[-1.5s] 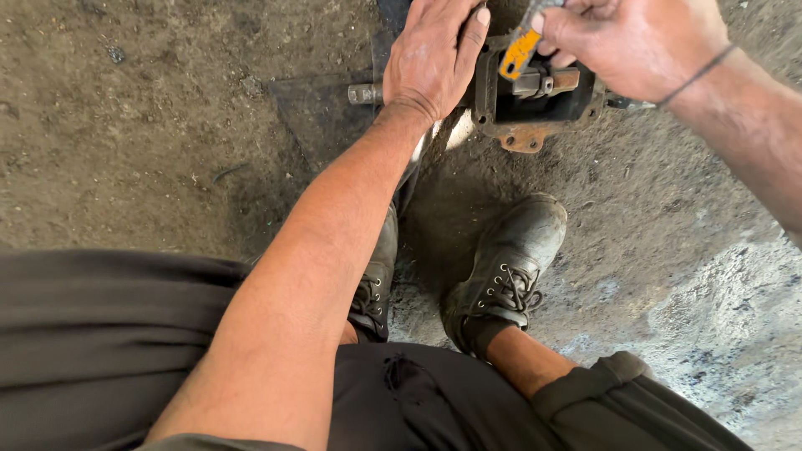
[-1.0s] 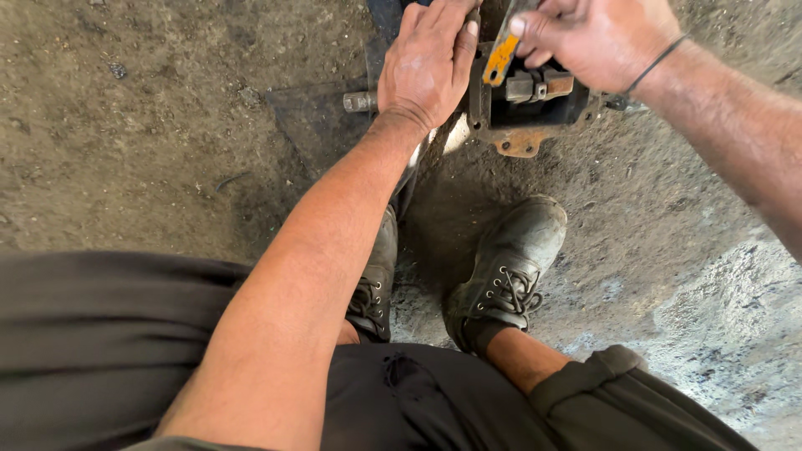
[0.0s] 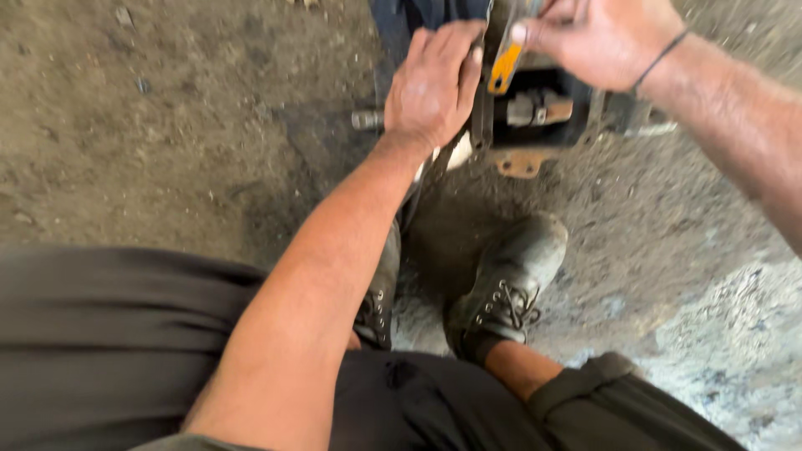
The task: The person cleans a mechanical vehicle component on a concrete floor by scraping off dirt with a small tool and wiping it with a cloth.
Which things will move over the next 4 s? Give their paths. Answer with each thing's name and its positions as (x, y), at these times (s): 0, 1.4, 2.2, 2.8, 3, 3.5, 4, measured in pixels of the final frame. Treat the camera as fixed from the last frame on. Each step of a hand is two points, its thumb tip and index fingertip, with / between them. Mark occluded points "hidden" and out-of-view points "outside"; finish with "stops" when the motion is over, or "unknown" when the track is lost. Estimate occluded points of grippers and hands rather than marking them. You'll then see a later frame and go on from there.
flat metal scraper blade with orange end: (515, 40) (579, 35) (531, 206) (479, 140) (472, 128) (475, 114) (466, 98)
left hand: (474, 52)/(479, 24) (468, 44)/(476, 22) (433, 76)/(431, 38) (430, 88)/(427, 59) (427, 90)/(425, 59) (427, 89)/(427, 61) (425, 101)/(426, 77)
right hand: (514, 42)/(529, 35) (574, 32)/(571, 20) (536, 231)/(538, 193) (486, 165)/(483, 140) (486, 161)/(483, 136) (480, 144)/(479, 110) (471, 134)/(476, 102)

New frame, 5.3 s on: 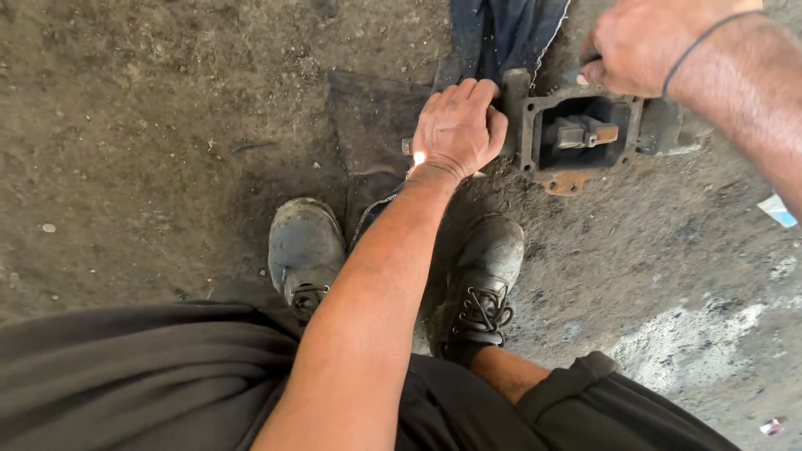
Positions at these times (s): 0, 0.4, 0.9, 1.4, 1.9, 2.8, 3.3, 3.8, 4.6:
flat metal scraper blade with orange end: (578, 76) (584, 60) (685, 5) (651, 126) (659, 114) (625, 77) (600, 74) (706, 67) (667, 161)
right hand: (590, 82)/(641, 60) (590, 78)/(611, 60) (637, 74)/(641, 43) (650, 145)/(645, 122) (642, 122)/(641, 98) (633, 89)/(624, 58) (617, 65)/(640, 94) (674, 42)/(665, 62) (684, 171)/(685, 160)

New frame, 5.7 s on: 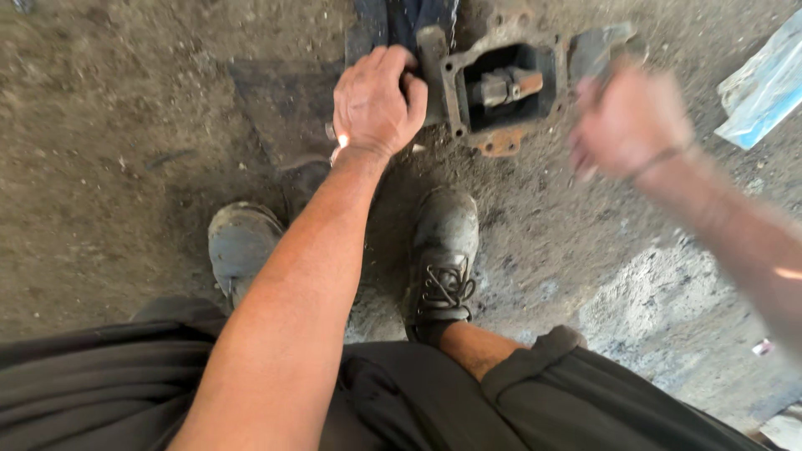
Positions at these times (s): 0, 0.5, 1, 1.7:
flat metal scraper blade with orange end: (608, 73) (573, 87) (613, 16) (628, 36)
right hand: (582, 86)/(592, 105) (565, 98)/(571, 115) (604, 58)/(599, 63) (627, 41)/(614, 30)

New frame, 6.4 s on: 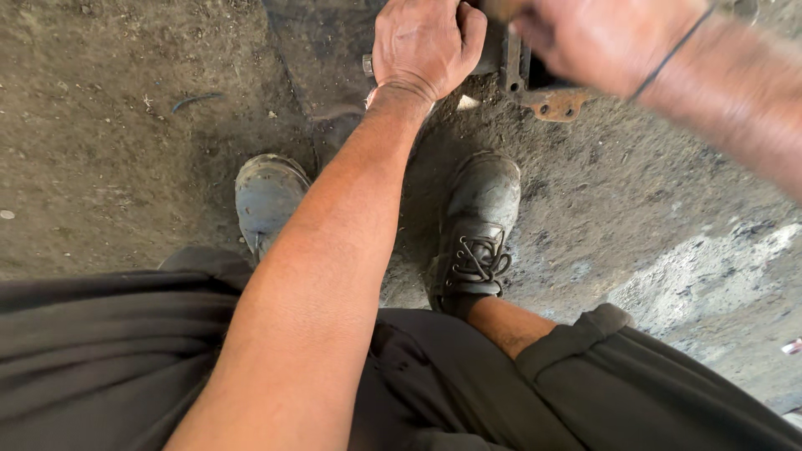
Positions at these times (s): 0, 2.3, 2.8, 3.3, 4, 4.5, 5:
flat metal scraper blade with orange end: hidden hidden hidden hidden (652, 67) (641, 49) (624, 70)

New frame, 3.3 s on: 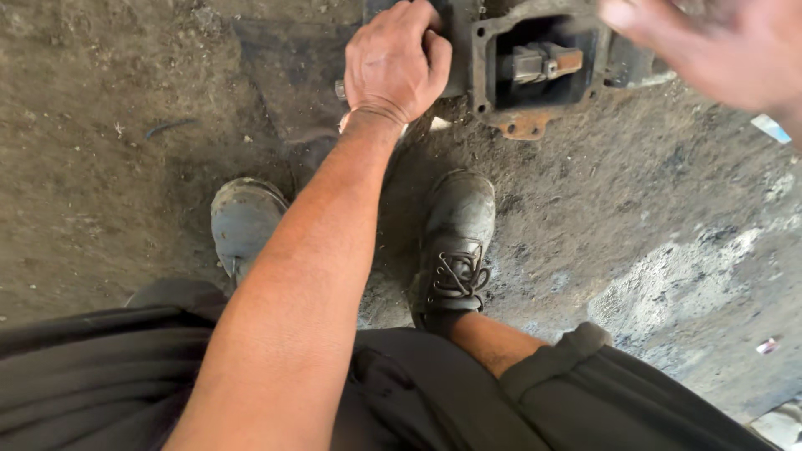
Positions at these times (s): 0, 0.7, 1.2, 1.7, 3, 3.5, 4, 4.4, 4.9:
flat metal scraper blade with orange end: hidden (609, 90) (598, 74) (585, 93) (588, 100) (559, 117) (590, 76) (607, 50) (626, 62)
right hand: (618, 8)/(611, 7) (588, 93)/(599, 88) (586, 77)/(598, 77) (575, 98)/(589, 92) (580, 109)/(602, 102) (551, 108)/(573, 116) (567, 95)/(588, 94) (590, 58)/(594, 58) (600, 79)/(600, 82)

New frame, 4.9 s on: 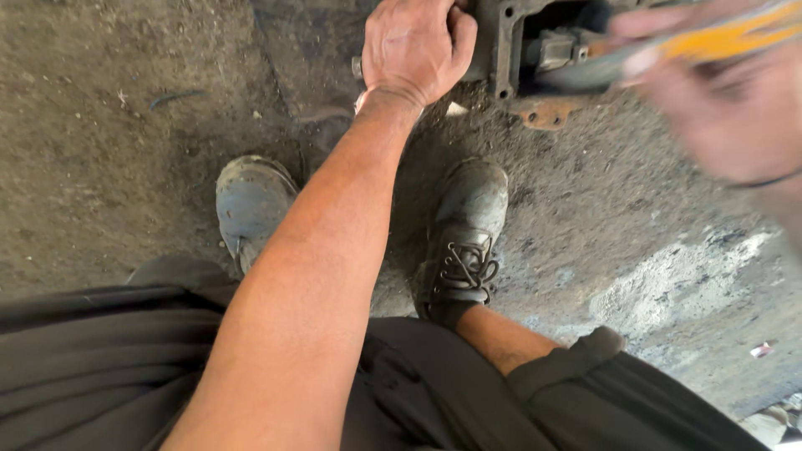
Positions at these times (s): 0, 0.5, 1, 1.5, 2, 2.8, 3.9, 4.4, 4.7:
flat metal scraper blade with orange end: (664, 53) (627, 97) (659, 63) (634, 57) (632, 64) (701, 78) (734, 45) (699, 54) (664, 70)
right hand: (636, 69)/(634, 73) (629, 91)/(631, 99) (629, 72)/(628, 34) (627, 78)/(615, 40) (623, 77)/(609, 41) (680, 81)/(698, 37) (702, 71)/(718, 19) (701, 54)/(715, 25) (662, 89)/(663, 72)

